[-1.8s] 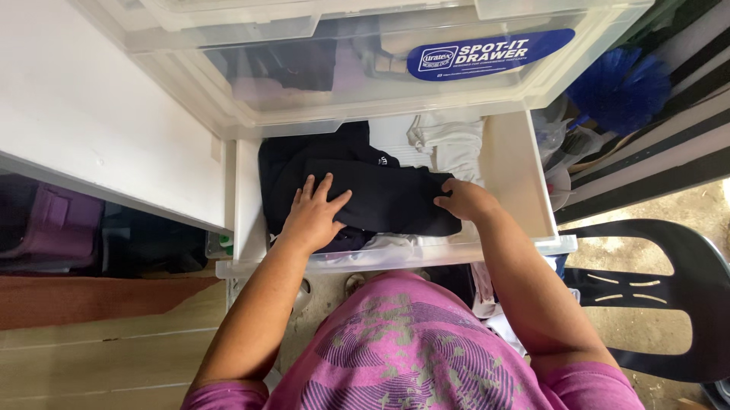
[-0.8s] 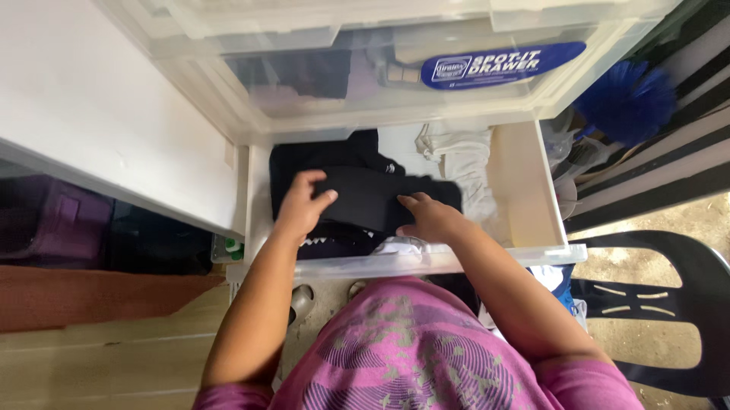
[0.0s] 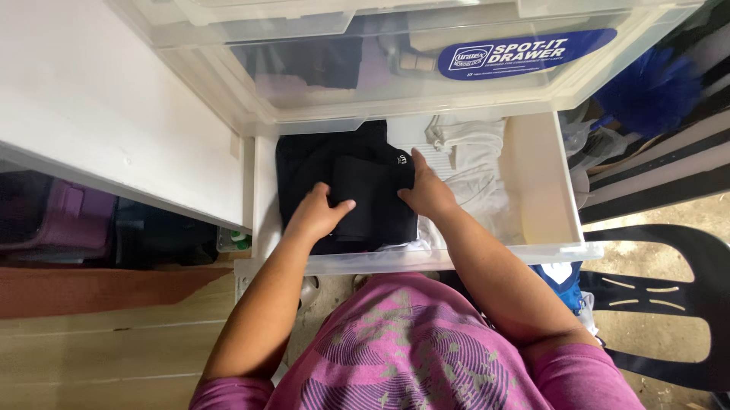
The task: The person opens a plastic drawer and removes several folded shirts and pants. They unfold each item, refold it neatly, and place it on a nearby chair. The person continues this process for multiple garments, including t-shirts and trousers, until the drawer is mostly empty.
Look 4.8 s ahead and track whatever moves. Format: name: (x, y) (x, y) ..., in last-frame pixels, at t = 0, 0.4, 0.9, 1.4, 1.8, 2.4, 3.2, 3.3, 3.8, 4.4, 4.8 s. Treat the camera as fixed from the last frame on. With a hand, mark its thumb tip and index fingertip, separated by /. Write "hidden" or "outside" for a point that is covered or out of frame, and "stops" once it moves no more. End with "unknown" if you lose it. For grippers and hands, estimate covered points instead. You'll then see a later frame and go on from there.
small plain black garment: (372, 199) (419, 188) (455, 190) (483, 157) (482, 145) (505, 148) (484, 140) stops
black pants with white logo: (317, 171) (317, 171) (317, 171) (317, 171) (317, 171) (317, 171) (317, 171) (317, 171) (317, 171) (354, 186) (346, 187)
white garment: (473, 182) (473, 182) (473, 182) (556, 190) (624, 162) (658, 158) (591, 180) (618, 171) (569, 163) (450, 193) (450, 193)
left hand: (350, 203)/(323, 186) (415, 230)/(411, 202) (424, 186)/(434, 180) (467, 142)/(456, 128) (462, 116)/(458, 112) (521, 162)/(529, 128) (505, 190)/(505, 168) (513, 191)/(520, 158) (502, 229)/(507, 210) (328, 196)/(300, 178) (329, 191)/(299, 181)
right hand: (398, 195)/(416, 152) (436, 177)/(399, 191) (519, 159)/(475, 161) (530, 162)/(536, 152) (545, 161)/(548, 152) (549, 166)/(552, 157) (543, 162)/(546, 155) (543, 161)/(546, 152) (519, 166)/(519, 162) (410, 178)/(420, 150) (372, 199)/(367, 170)

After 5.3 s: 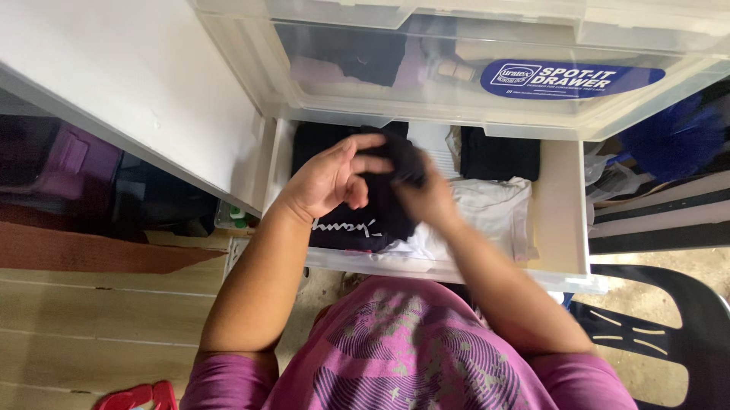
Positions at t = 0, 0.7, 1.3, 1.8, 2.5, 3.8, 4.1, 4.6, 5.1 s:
black pants with white logo: (386, 188) (417, 152) (384, 191) (389, 194) (395, 191) (477, 190) (449, 188) (449, 188) (484, 185)
left hand: (347, 144)/(376, 144) (341, 159)/(357, 151) (349, 179)/(333, 169) (370, 212)/(358, 185) (360, 191)/(365, 193) (439, 208)/(444, 200) (489, 203)/(481, 186) (533, 190)/(530, 172) (636, 177)/(659, 151)
right hand: (391, 181)/(407, 144) (488, 131)/(463, 108) (457, 179)/(456, 162) (422, 197)/(417, 191) (413, 188)/(411, 178) (616, 196)/(628, 181) (607, 195)/(619, 180) (554, 207)/(576, 187) (599, 216)/(618, 220)

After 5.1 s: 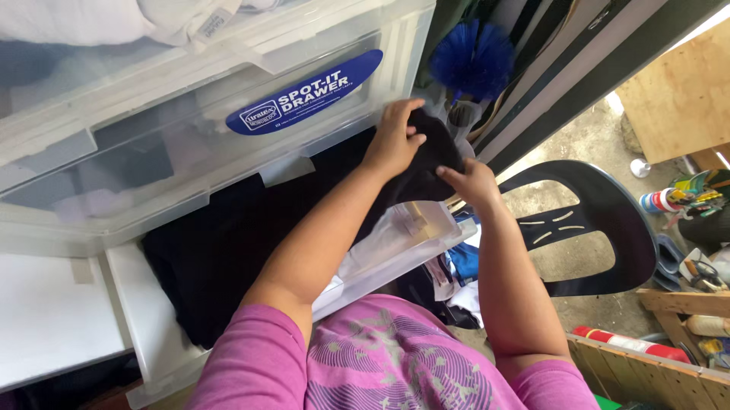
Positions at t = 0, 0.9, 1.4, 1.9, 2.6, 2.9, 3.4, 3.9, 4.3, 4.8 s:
black pants with white logo: (319, 211) (294, 215) (292, 236) (295, 244) (234, 269) (230, 280) (188, 287) (267, 284) (310, 261) (335, 184)
left hand: (424, 133)/(421, 104) (366, 211)/(370, 199) (316, 223)/(293, 209) (263, 227)/(262, 221) (186, 263)/(171, 265) (180, 281)/(156, 277) (162, 288)/(195, 265) (205, 283)/(253, 261) (249, 244)/(271, 250) (291, 153)/(309, 155)
right hand: (437, 169)/(458, 160) (388, 168)/(378, 146) (338, 191)/(351, 169) (333, 199)/(344, 185) (257, 229)/(277, 232) (250, 249)/(261, 235) (203, 334)/(179, 320) (303, 246)/(295, 241) (328, 224)/(325, 220) (361, 136)/(367, 119)

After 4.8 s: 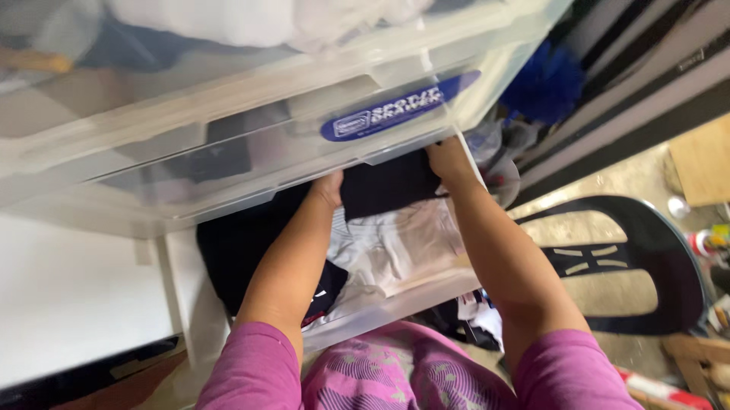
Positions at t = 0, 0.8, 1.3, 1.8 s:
black pants with white logo: (390, 184) (409, 237) (414, 229) (397, 236)
left hand: (350, 148)/(366, 152) (390, 230)/(377, 215) (373, 194)/(348, 180) (347, 220)/(335, 204)
right hand: (424, 140)/(432, 124) (423, 210)/(423, 177) (414, 227)/(413, 179) (573, 15)/(585, 20)

